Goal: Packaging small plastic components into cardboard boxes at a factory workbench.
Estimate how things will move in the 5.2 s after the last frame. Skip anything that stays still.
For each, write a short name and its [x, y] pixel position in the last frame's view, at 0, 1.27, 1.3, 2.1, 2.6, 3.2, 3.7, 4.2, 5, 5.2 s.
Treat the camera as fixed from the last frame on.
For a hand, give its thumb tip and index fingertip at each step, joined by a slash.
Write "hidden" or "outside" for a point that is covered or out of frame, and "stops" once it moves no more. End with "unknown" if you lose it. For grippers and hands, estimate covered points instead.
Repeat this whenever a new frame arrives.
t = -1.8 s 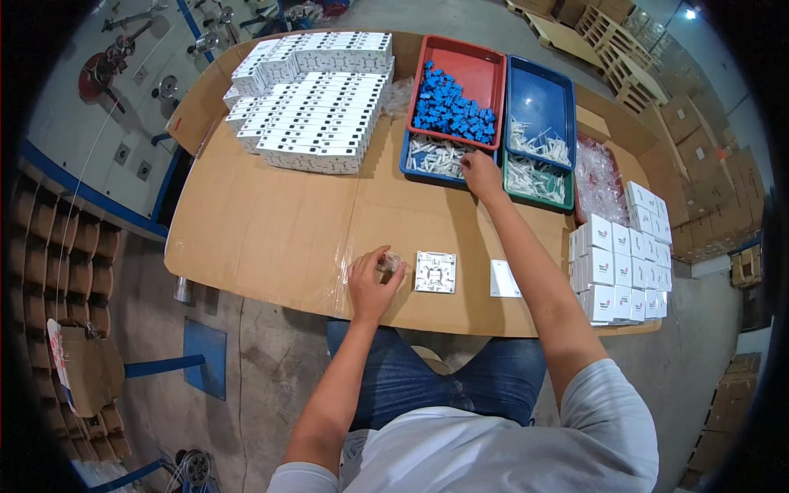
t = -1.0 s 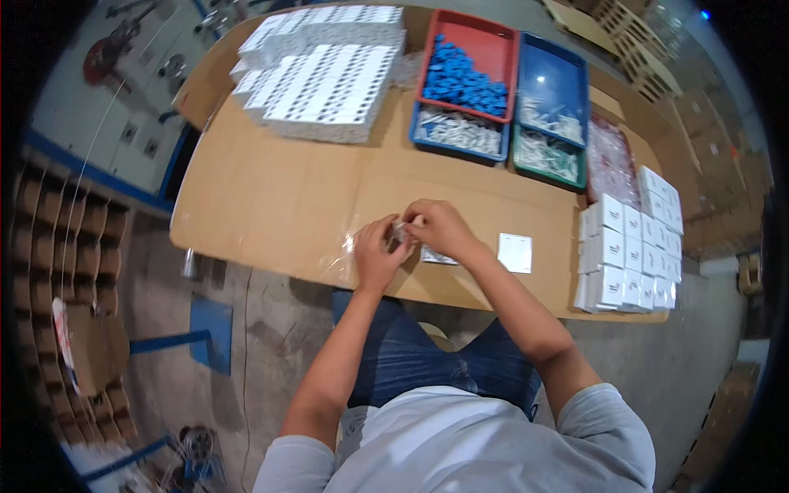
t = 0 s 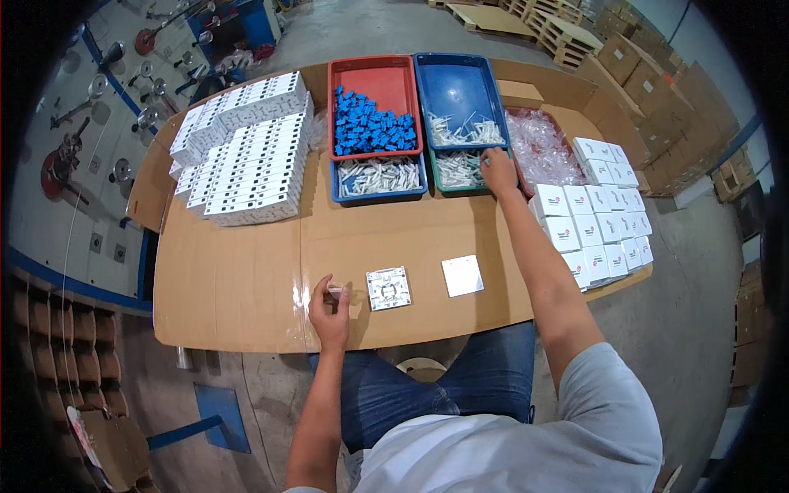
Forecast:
small clear plastic bag: [335, 291] [393, 304] [393, 305] [410, 320] [411, 316] [406, 329] [403, 322] [392, 284] [388, 290] [388, 293]
left hand: [346, 290]/[332, 277] [404, 310]/[391, 287] [408, 309]/[394, 288] [404, 316]/[400, 306] [400, 315]/[398, 307] [400, 322]/[396, 316] [398, 321]/[393, 310] [385, 287]/[385, 279] [388, 302]/[382, 295] [391, 312]/[385, 297]
right hand: [483, 160]/[484, 157] [404, 306]/[401, 303] [407, 304]/[403, 302] [424, 315]/[421, 303] [425, 309]/[424, 302] [412, 320]/[411, 316] [411, 318]/[402, 312] [402, 286]/[398, 283] [402, 294]/[399, 290] [404, 296]/[399, 288]

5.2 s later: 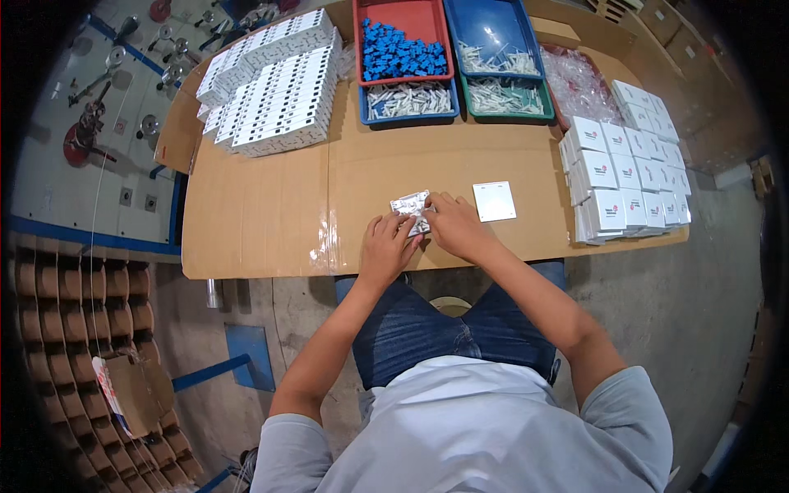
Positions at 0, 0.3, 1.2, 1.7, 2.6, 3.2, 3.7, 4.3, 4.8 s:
white square plastic box base: [413, 213] [414, 212] [417, 216] [417, 216] [417, 216] [417, 216] [415, 217] [422, 231] [410, 243]
white square lid with logo: [494, 201] [494, 201] [494, 201] [494, 201] [494, 201] [494, 201] [479, 211] [438, 220] [413, 236]
left hand: [419, 237]/[413, 222] [419, 236]/[415, 219] [372, 237]/[312, 212] [428, 236]/[420, 205] [251, 278]/[233, 287] [257, 258]/[234, 269] [419, 243]/[390, 194] [440, 250]/[400, 200] [383, 228]/[413, 213]
right hand: [433, 222]/[428, 214] [431, 227]/[428, 218] [502, 183]/[519, 160] [501, 194]/[520, 182] [536, 200]/[539, 194] [518, 202]/[527, 197] [485, 216]/[502, 207] [436, 223]/[433, 191] [415, 246]/[413, 212]

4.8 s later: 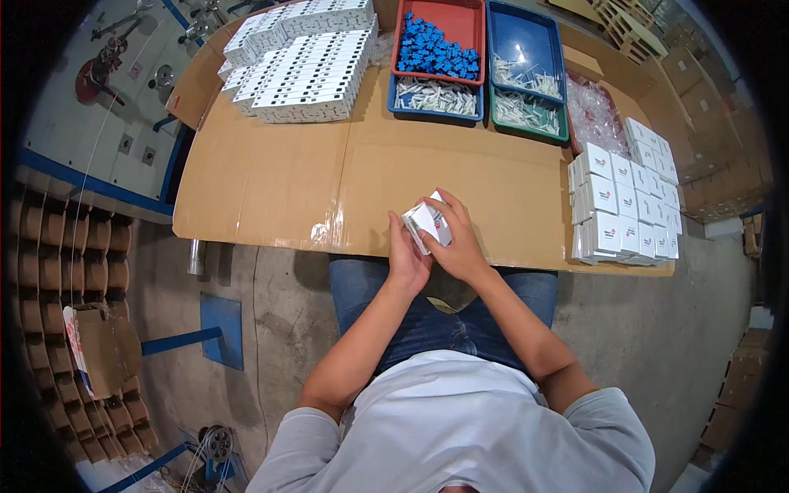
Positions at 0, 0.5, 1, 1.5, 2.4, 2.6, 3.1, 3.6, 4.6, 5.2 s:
small clear plastic bag: hidden hidden hidden hidden [432, 225] [406, 208] [408, 200] [410, 201] [464, 227] [463, 236]
white square plastic box base: [419, 230] [428, 220] [442, 212] [465, 227] [431, 223] [404, 205] [408, 197] [409, 198] [462, 224] [461, 233]
white square lid with logo: [430, 222] [437, 216] [456, 211] [497, 230] [479, 183] [480, 190] [472, 185] stops
small blue plastic connector: hidden hidden hidden hidden hidden hidden [479, 56] [466, 117] [462, 201] [451, 213]
left hand: [394, 213]/[423, 203] [404, 211]/[429, 191] [431, 210]/[441, 193] [471, 241]/[464, 206] [398, 200]/[433, 194] [376, 189]/[409, 181] [384, 181]/[416, 174] [384, 181]/[418, 175] [427, 193]/[470, 198] [431, 201]/[469, 203]
right hand: [424, 235]/[427, 202] [429, 236]/[436, 199] [440, 238]/[446, 199] [486, 195]/[475, 191] [448, 221]/[466, 176] [466, 217]/[483, 170] [483, 59]/[479, 51] [474, 119]/[467, 114] [464, 210]/[463, 193] [459, 217]/[453, 200]

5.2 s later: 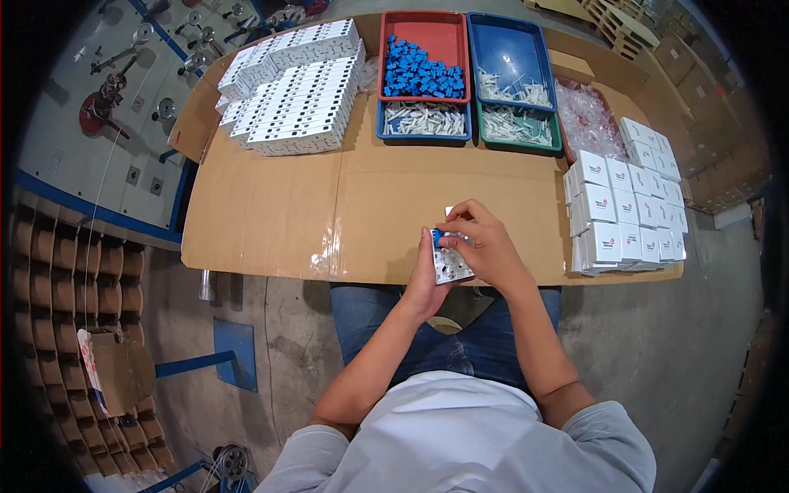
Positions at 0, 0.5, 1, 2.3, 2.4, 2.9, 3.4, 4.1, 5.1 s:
small clear plastic bag: [454, 259] [411, 258] [417, 259] hidden hidden hidden hidden hidden hidden
white square plastic box base: [451, 256] [409, 258] [414, 258] [433, 258] [442, 262] [419, 246] [425, 198] [316, 55] hidden
white square lid with logo: [450, 212] [467, 223] [472, 232] [445, 262] [452, 266] [425, 244] [424, 200] [316, 57] hidden
small blue plastic connector: [438, 238] [390, 248] [396, 249] hidden hidden hidden hidden hidden hidden
left hand: [419, 227]/[459, 226] [379, 239]/[416, 228] [383, 240]/[413, 223] [446, 267]/[439, 237] [458, 275]/[450, 232] [381, 241]/[422, 224] [330, 226]/[329, 220] [336, 232]/[321, 221] [318, 237]/[312, 226]
right hand: [447, 242]/[439, 226] [467, 227]/[493, 207] [469, 274]/[470, 201] [458, 216]/[444, 229] [468, 209]/[451, 238] [431, 265]/[436, 239] [437, 208]/[435, 193] [307, 59]/[316, 53] [337, 156]/[334, 160]

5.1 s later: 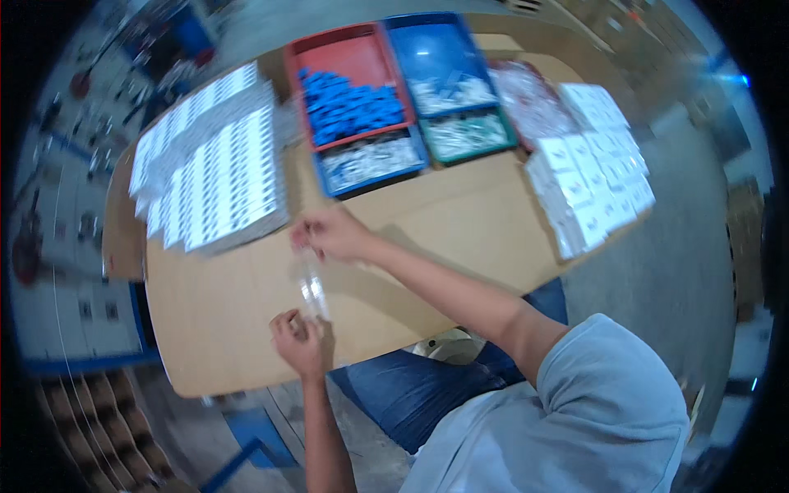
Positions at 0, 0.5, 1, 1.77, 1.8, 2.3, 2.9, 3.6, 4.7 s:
white square plastic box base: hidden [657, 203] [636, 194] [607, 250] [601, 256] [494, 313] [506, 322] [502, 325] [490, 316]
white square lid with logo: hidden [659, 200] [638, 190] [611, 250] [605, 257] [492, 306] [505, 313] [501, 315] [487, 304]
left hand: [308, 320]/[296, 312] [290, 310]/[281, 302] [308, 310]/[288, 305] [530, 289]/[517, 245] [557, 296]/[544, 243] [430, 277]/[468, 261] [456, 287]/[484, 271] [463, 291]/[484, 278] [454, 293]/[480, 276]
right hand: [299, 235]/[297, 239] [608, 194]/[608, 186] [632, 188]/[638, 192] [601, 236]/[599, 210] [593, 239]/[586, 212] [525, 322]/[510, 279] [495, 336]/[489, 290] [492, 341]/[475, 288] [477, 332]/[468, 290]

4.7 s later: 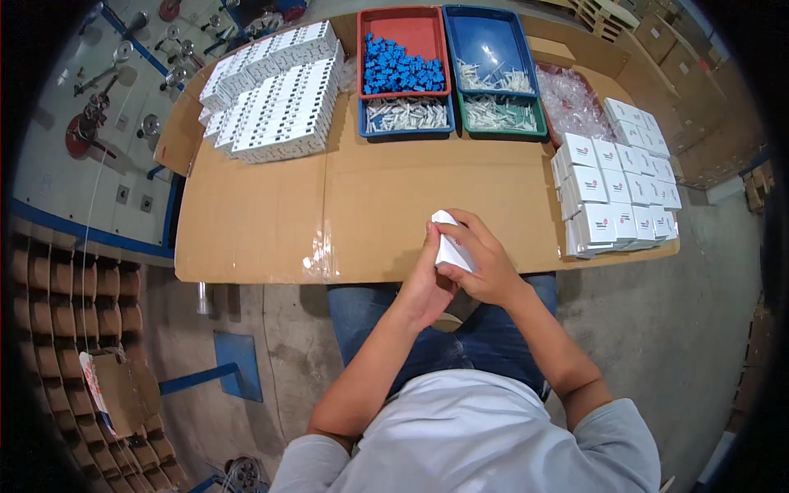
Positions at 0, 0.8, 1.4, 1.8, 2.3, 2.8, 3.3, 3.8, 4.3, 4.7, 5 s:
white square plastic box base: [449, 246] [448, 250] [426, 246] [411, 232] [412, 211] stops
white square lid with logo: [454, 242] [456, 243] [496, 217] [484, 212] stops
small clear plastic bag: hidden hidden hidden hidden hidden hidden [585, 105] [564, 144] [479, 228] stops
left hand: [428, 226]/[462, 227] [427, 226]/[458, 224] [396, 236]/[415, 228] [410, 227]/[378, 205] [432, 230]/[388, 201] [435, 231]/[384, 200] [432, 230]/[383, 202] [450, 207]/[444, 197] [461, 210]/[457, 209] [474, 247]/[468, 241] [473, 247]/[468, 241]
right hand: [441, 272]/[441, 227] [449, 257]/[436, 221] [507, 205]/[500, 192] [494, 228]/[504, 204] [485, 239]/[490, 221] [587, 121]/[589, 118] [586, 110]/[586, 110] [578, 145]/[575, 141] [492, 226]/[490, 222] [478, 232]/[477, 229] [476, 234]/[474, 230]

